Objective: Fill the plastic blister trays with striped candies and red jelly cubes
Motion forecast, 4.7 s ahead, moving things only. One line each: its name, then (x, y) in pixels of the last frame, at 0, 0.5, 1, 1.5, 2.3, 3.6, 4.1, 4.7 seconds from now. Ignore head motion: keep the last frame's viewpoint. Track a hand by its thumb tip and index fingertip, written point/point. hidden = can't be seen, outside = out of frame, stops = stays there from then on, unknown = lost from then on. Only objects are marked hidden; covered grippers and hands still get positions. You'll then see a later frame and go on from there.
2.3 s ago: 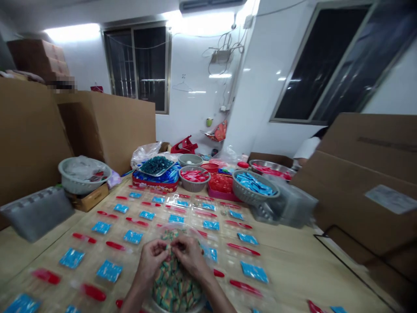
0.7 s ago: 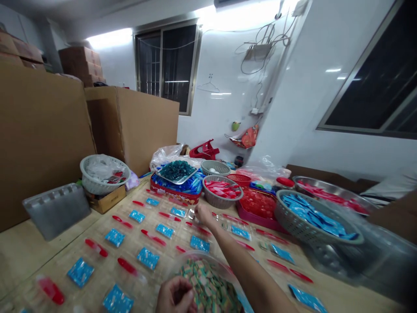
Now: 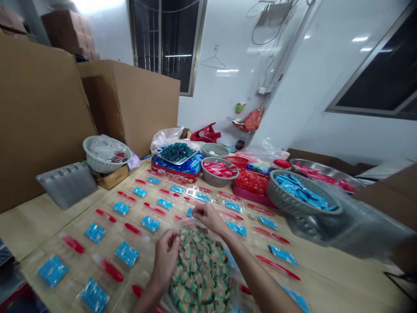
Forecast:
left hand: (180, 237)/(184, 237) (181, 249)/(186, 248) (181, 243)/(180, 242) (184, 245)/(185, 241) (188, 246)/(186, 241) (187, 242)/(182, 241) (183, 239)/(179, 240) (187, 247)/(185, 245)
right hand: (195, 215)/(193, 218) (192, 242)/(188, 243) (192, 248)/(189, 246) (190, 248)/(189, 245) (191, 242)/(188, 240) (189, 249)/(190, 246) (191, 253)/(187, 250) (192, 249)/(191, 252)

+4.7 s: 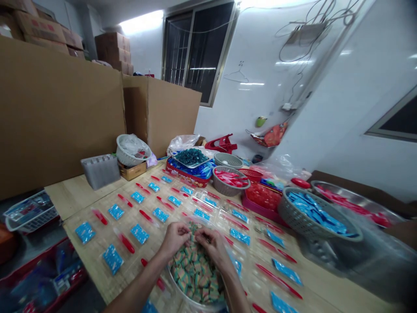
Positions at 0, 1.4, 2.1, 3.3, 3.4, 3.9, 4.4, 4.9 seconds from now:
green and tan striped candy: (193, 232) (193, 230) (192, 238) (191, 239) (191, 241) (193, 238) (194, 236) (197, 231)
left hand: (192, 236)/(191, 234) (192, 239)/(190, 232) (186, 245)/(193, 242) (189, 243)/(190, 240) (189, 243)/(190, 241) (191, 243)/(188, 242) (194, 242)/(192, 235) (196, 236)/(193, 231)
right hand: (197, 237)/(195, 240) (195, 234)/(198, 236) (198, 245)/(193, 239) (196, 244)/(191, 245) (196, 244)/(191, 245) (197, 249)/(188, 250) (202, 242)/(194, 241) (206, 234)/(203, 233)

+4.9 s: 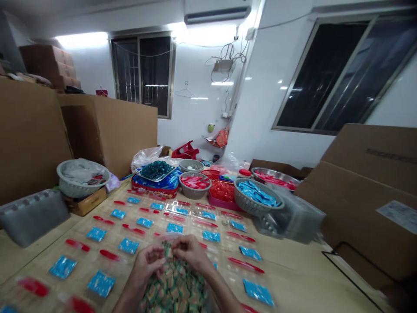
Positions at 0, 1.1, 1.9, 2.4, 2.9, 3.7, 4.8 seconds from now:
green and tan striped candy: (167, 251) (194, 230) hidden hidden hidden hidden hidden
green and tan striped candy: hidden hidden hidden hidden (170, 257) (165, 258) (162, 258)
left hand: (166, 258)/(164, 252) (165, 255)/(163, 255) (158, 277)/(164, 271) (159, 270)/(162, 269) (165, 258)/(158, 259) (165, 264)/(160, 260) (164, 259)/(161, 257)
right hand: (177, 251)/(173, 251) (196, 229)/(194, 231) (173, 272)/(166, 267) (171, 264)/(170, 262) unknown

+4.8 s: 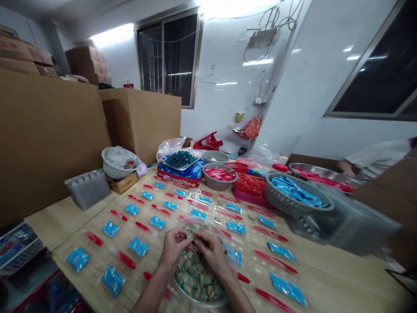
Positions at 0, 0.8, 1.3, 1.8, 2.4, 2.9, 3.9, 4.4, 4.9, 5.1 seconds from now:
green and tan striped candy: (190, 237) (190, 242) (193, 238) (193, 234) (185, 243) (193, 244) (262, 234) (261, 231) (259, 231) (258, 234)
left hand: (192, 238)/(188, 236) (187, 236)/(185, 232) (196, 243)/(193, 237) (194, 242)/(193, 236) (183, 246)/(187, 244) (192, 247)/(192, 243) (195, 244)/(191, 243) (195, 244)/(191, 244) (192, 241)/(190, 242) (187, 239)/(189, 239)
right hand: (196, 239)/(190, 238) (196, 246)/(191, 243) (196, 240)/(195, 237) (195, 239)/(193, 233) (193, 247)/(184, 243) (195, 248)/(188, 246) (264, 240)/(259, 239) (268, 239)/(261, 237) (265, 240)/(259, 239) (239, 230)/(233, 230)

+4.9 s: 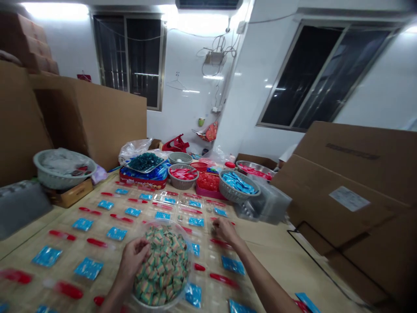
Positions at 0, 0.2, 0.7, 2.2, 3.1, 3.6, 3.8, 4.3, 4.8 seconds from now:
green and tan striped candy: (212, 221) (212, 223) (210, 231) stops
left hand: (152, 245)/(151, 246) (147, 244)/(150, 243) (146, 250)/(152, 239) (152, 241)/(149, 242) (148, 243)/(148, 239) (149, 243)/(149, 239) (147, 243)/(148, 238) (152, 246)/(152, 240) (148, 253)/(153, 244)
right hand: (218, 227)/(214, 228) (197, 224)/(193, 224) (160, 243)/(157, 240) (152, 244)/(150, 239) (157, 248)/(155, 249) (159, 244)/(159, 245) (162, 238)/(162, 238) (155, 243)/(154, 242) (157, 247)/(149, 243)

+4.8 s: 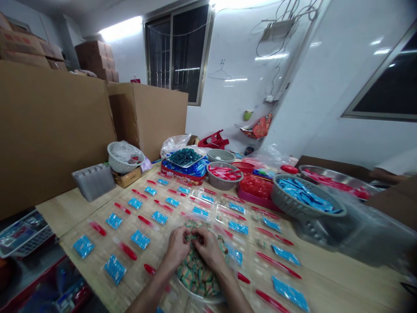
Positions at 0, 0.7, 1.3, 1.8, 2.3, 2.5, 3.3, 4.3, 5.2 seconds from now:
green and tan striped candy: (191, 237) (187, 236) (187, 236) (187, 237) (187, 237) (188, 237) (188, 236) (246, 235) (266, 269)
left hand: (187, 243)/(192, 236) (183, 241)/(189, 234) (182, 240)/(188, 234) (183, 241)/(188, 237) (183, 241)/(188, 236) (183, 241)/(188, 236) (183, 240)/(188, 237) (191, 236)/(189, 233) (192, 236)/(189, 236)
right hand: (196, 241)/(189, 234) (192, 236)/(186, 233) (193, 237)/(187, 234) (193, 235)/(186, 235) (192, 235)/(187, 235) (193, 235)/(188, 236) (195, 236)/(188, 235) (247, 236)/(247, 235) (271, 278)/(263, 280)

